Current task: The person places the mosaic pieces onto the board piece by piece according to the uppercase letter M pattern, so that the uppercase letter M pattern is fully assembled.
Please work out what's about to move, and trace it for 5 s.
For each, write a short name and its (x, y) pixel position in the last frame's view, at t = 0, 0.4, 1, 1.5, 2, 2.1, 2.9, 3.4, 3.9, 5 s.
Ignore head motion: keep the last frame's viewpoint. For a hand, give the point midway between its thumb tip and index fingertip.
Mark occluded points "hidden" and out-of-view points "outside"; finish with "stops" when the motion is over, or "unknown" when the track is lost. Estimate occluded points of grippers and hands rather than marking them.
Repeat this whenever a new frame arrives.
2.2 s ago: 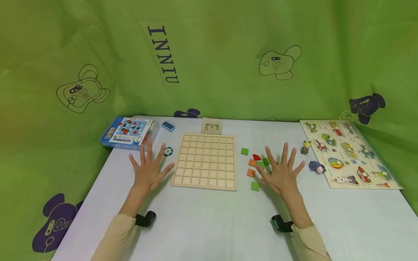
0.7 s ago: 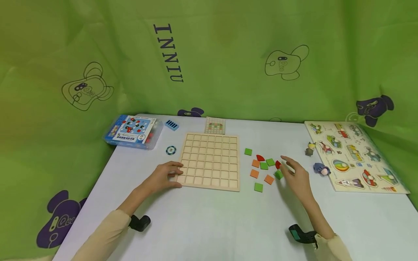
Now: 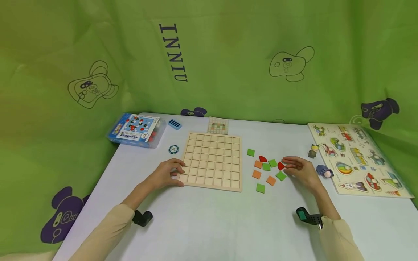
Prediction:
red quarter-circle mosaic piece: (281, 166) (281, 166) (282, 162) (265, 154) (231, 148) (224, 148) (197, 148) stops
right hand: (285, 165) (283, 165) (286, 161) (269, 154) (234, 148) (226, 148) (197, 148) (198, 146) (200, 146) (287, 177)

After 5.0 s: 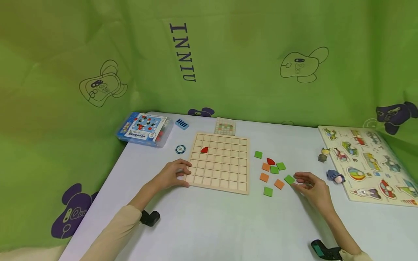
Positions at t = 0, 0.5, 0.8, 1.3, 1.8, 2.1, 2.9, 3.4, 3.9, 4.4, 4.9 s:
green square mosaic piece: (289, 180) (289, 177) (289, 176) (292, 173) (271, 161) (247, 154) (211, 151) stops
orange square mosaic piece: (279, 184) (279, 184) (279, 184) (279, 184) (279, 184) (279, 184) (279, 184) (279, 184) (280, 183) (276, 174) (262, 161)
right hand: (295, 180) (296, 177) (293, 177) (298, 175) (276, 163) (251, 155) (214, 150) (253, 165) (283, 184) (280, 174) (265, 161)

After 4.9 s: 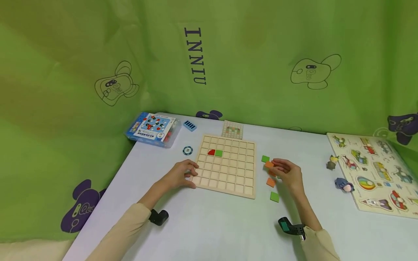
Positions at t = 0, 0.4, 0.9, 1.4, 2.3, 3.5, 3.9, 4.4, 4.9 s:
orange square mosaic piece: (270, 165) (251, 158) (233, 155) (227, 154) stops
green square mosaic piece: (265, 159) (265, 159) (265, 159) (265, 159) (265, 159) (265, 155) (252, 155) (237, 156) (235, 156)
right hand: (272, 165) (253, 157) (234, 154) (230, 153) (270, 159) (269, 157) (255, 157) (241, 157) (243, 157)

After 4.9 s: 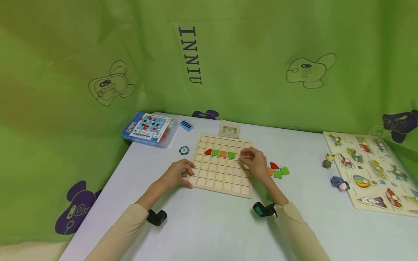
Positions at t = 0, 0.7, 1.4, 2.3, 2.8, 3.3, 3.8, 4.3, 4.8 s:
red quarter-circle mosaic piece: (274, 166) (274, 166) (274, 166) (271, 156) (271, 153) (256, 152) (241, 156) stops
right hand: (239, 156) (253, 158) (279, 162) (274, 156) (273, 154) (257, 153) (241, 156) (242, 157) (280, 163)

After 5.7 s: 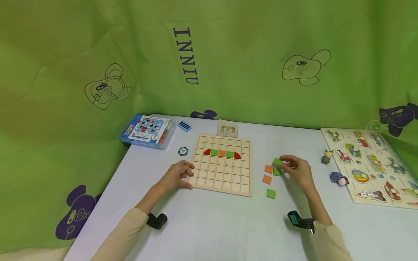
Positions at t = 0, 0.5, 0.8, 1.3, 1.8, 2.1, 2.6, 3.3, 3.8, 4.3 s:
green square mosaic piece: (278, 162) (253, 158) (235, 157) (211, 160) (206, 158) stops
orange square mosaic piece: (267, 179) (267, 179) (267, 179) (267, 179) (267, 179) (267, 179) (267, 179) (267, 179) (262, 177) (243, 171)
right hand: (282, 163) (255, 159) (237, 158) (212, 160) (207, 158) (209, 159) (251, 172) (271, 182) (266, 179) (245, 172)

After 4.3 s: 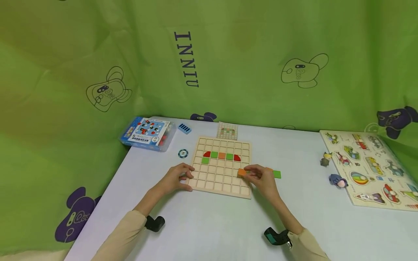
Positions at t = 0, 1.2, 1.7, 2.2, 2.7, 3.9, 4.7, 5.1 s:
orange square mosaic piece: (242, 173) (205, 167) stops
green square mosaic piece: (277, 174) (277, 174) (277, 174) (277, 174) (277, 173) (242, 165) (224, 163) (221, 162)
right hand: (245, 174) (206, 168) (220, 176) (277, 181) (282, 175) (243, 165) (225, 163) (224, 162)

